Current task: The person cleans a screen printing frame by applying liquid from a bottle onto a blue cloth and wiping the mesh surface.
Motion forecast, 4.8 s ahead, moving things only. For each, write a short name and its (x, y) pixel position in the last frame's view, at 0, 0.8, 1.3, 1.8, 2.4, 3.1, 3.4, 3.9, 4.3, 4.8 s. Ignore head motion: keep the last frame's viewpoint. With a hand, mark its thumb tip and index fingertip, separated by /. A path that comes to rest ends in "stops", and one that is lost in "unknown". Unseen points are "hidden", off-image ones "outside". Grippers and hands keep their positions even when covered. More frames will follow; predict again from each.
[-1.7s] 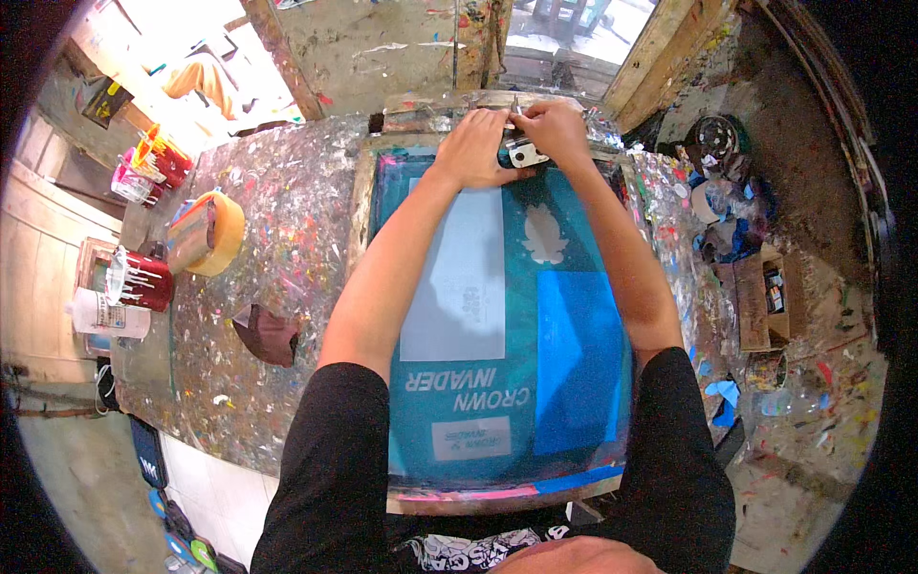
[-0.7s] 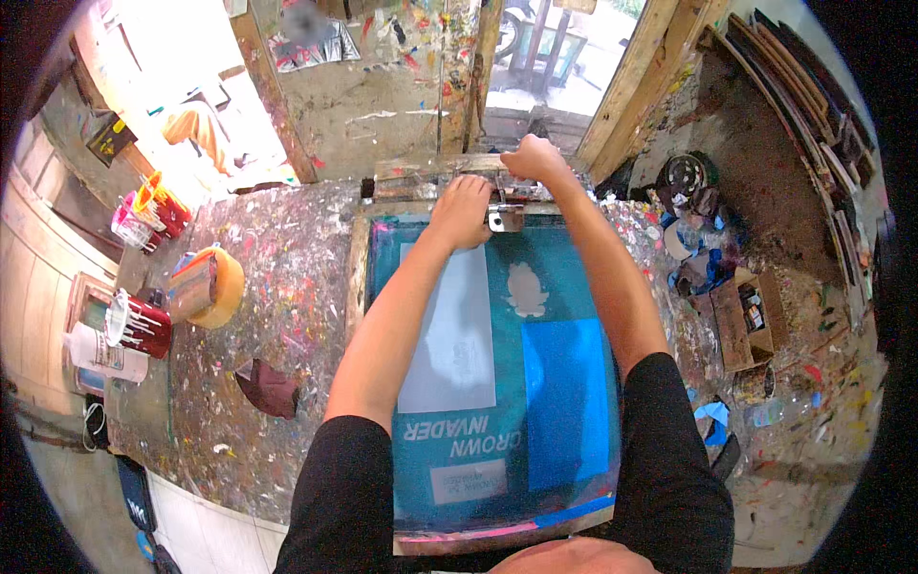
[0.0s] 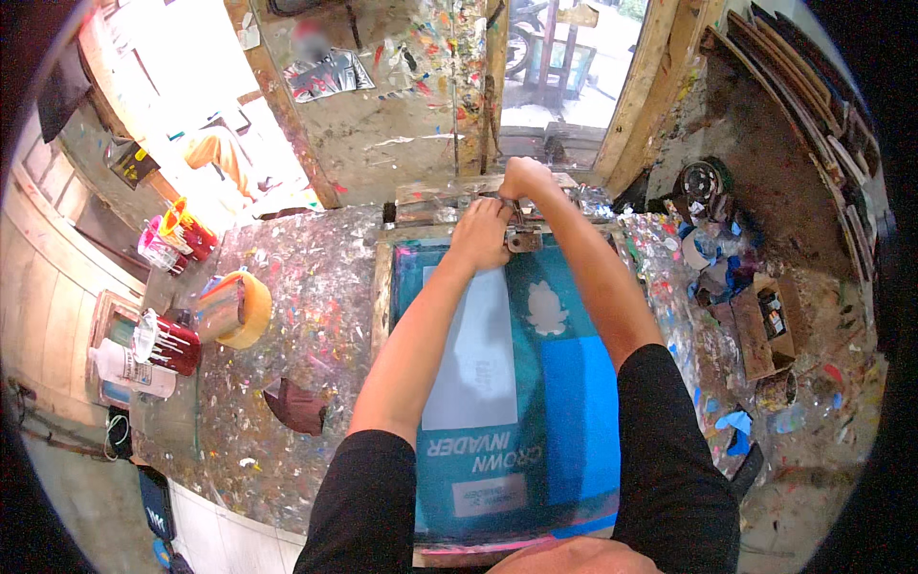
metal screw clamp: (521, 234) (531, 233) (531, 230) (557, 224) (532, 230) (541, 231) (538, 230) (551, 225) stops
left hand: (504, 245)/(507, 214) (522, 244)/(521, 214) (532, 235)/(526, 211) (545, 239)/(543, 213) (525, 244)/(522, 211) (529, 244)/(525, 215) (530, 244)/(526, 214) (541, 242)/(537, 207) stops
right hand: (503, 190)/(516, 182) (509, 200)/(539, 205) (518, 191)/(547, 188) (549, 195)/(568, 193) (519, 188)/(537, 197) (523, 189)/(546, 201) (523, 187)/(546, 196) (543, 184)/(558, 178) (541, 188)/(552, 173) (560, 185)/(573, 184)

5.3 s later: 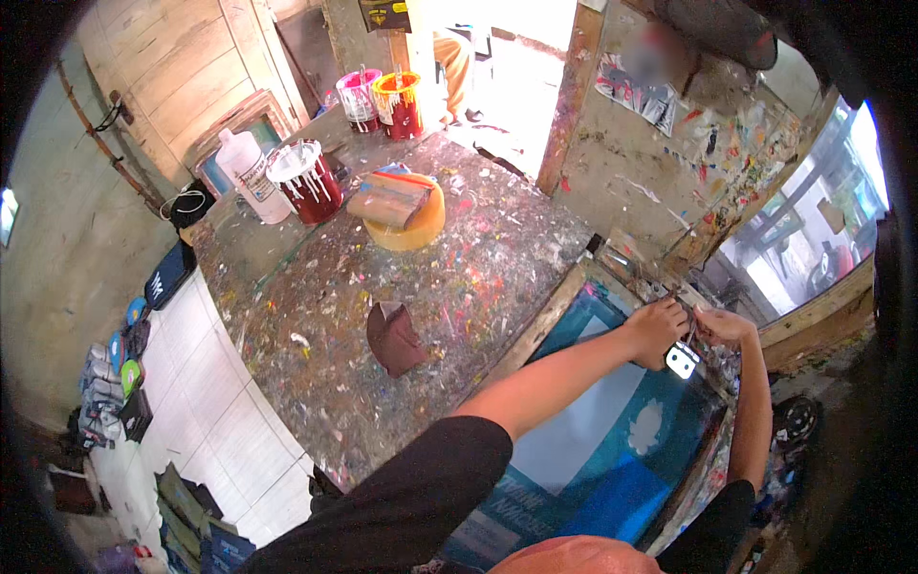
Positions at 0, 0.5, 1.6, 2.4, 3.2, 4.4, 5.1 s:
wooden screen printing frame with teal mesh: (591, 445) (591, 445) (591, 445) (570, 473) (575, 472) (571, 467) (569, 468)
left hand: (661, 357)/(677, 329) (650, 357)/(671, 329) (626, 374)/(659, 332) (383, 471)/(388, 432) stops
right hand: (694, 309)/(698, 330) (682, 304)/(686, 323) (665, 531)/(677, 534) outside outside outside outside

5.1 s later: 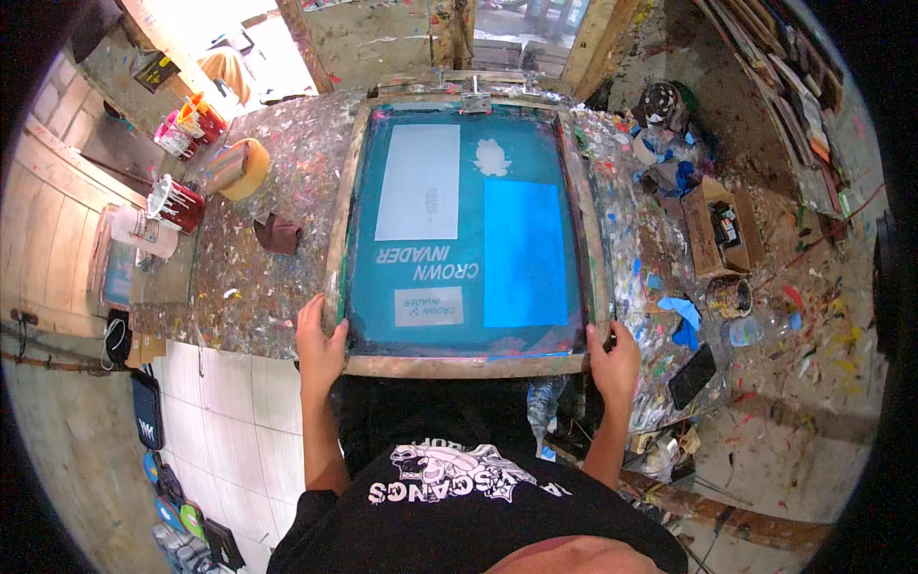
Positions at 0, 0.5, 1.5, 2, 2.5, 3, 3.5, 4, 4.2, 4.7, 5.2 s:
right hand: (592, 328)/(606, 325) (580, 329)/(606, 318) (564, 316)/(595, 287) (596, 310)/(603, 284) (592, 311)/(598, 286) (590, 310)/(598, 287) (588, 309)/(599, 287) (589, 310)/(599, 285) (593, 308)/(603, 284) (595, 308)/(604, 281) (588, 311)/(597, 289)

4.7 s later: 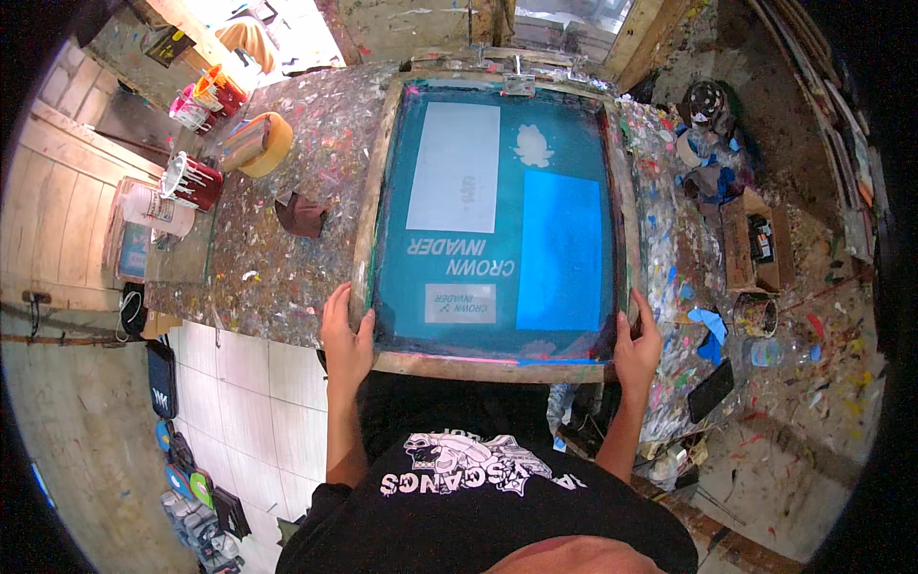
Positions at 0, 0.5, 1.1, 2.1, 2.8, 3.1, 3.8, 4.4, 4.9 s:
metal screw clamp: (518, 82) (518, 82) (518, 82) (523, 90) (520, 89) (528, 90) stops
left hand: (367, 313)/(350, 287) (370, 314)/(353, 290) (369, 313)/(352, 288) (405, 330)/(381, 296) (636, 371)/(659, 355) (629, 377)/(654, 364) unknown
right hand: (626, 313)/(638, 287) (618, 316)/(630, 294) (620, 316)/(631, 295) (507, 63)/(536, 72) (502, 58)/(529, 72) (508, 63)/(535, 72) (508, 64)/(536, 77) (519, 65)/(537, 62) (517, 64)/(535, 66)

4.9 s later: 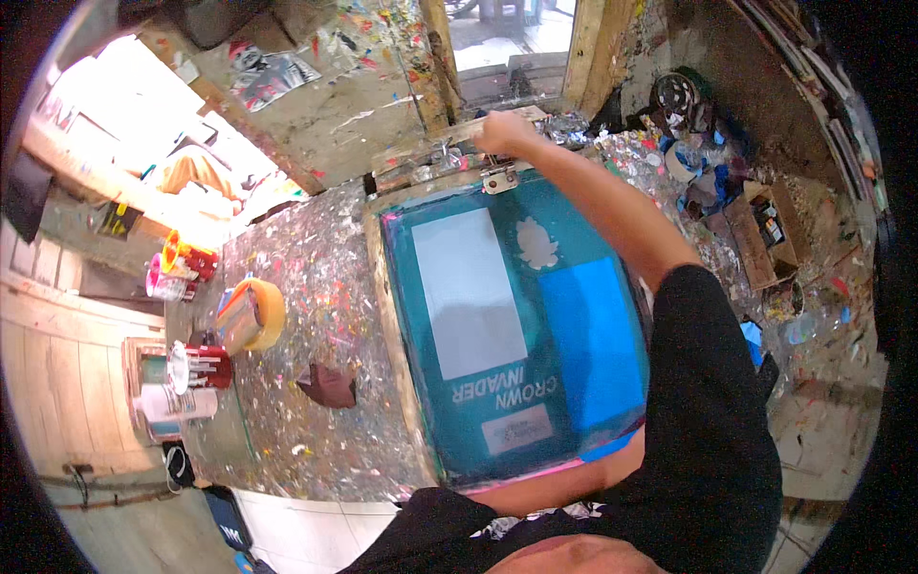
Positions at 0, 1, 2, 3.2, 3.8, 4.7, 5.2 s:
left hand: (682, 460)/(702, 425) (430, 461)/(395, 444) (430, 462)/(401, 447) (429, 459)/(406, 448) (436, 458)/(408, 450) (434, 457)/(409, 448) (429, 463)/(407, 452)
right hand: (476, 142)/(493, 135) (672, 390)/(686, 382) (673, 391)/(684, 388) (664, 390)/(676, 379) (658, 391)/(676, 368) (612, 417)/(621, 382) (668, 377)/(684, 356)

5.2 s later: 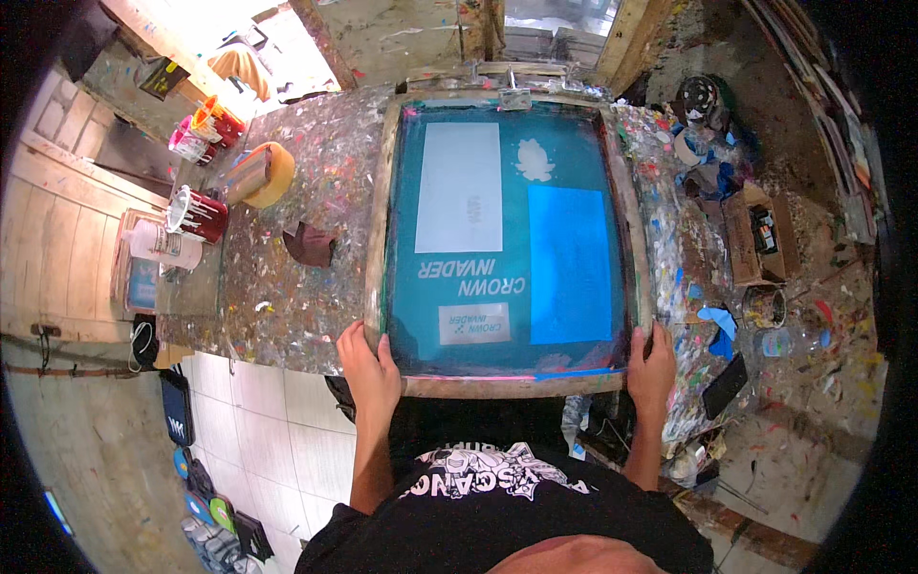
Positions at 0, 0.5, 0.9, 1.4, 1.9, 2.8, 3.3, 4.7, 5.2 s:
wooden screen printing frame with teal mesh: (508, 241) (508, 243) (508, 241) (507, 237) (507, 237) (512, 241) (520, 239) (570, 17) (574, 30)
left hand: (383, 340)/(365, 322) (388, 338)/(369, 323) (389, 335)/(370, 320) (359, 299)/(344, 294) (358, 212)/(339, 196) (371, 212)/(344, 207) (482, 393)/(470, 366) outside outside
right hand: (637, 332)/(656, 322) (631, 331)/(651, 317) (631, 330)/(652, 317) (634, 331)/(656, 318) (642, 336)/(664, 319) (613, 319)/(642, 294) (639, 310)/(651, 289) (728, 307)/(725, 310) (733, 316)/(734, 321)

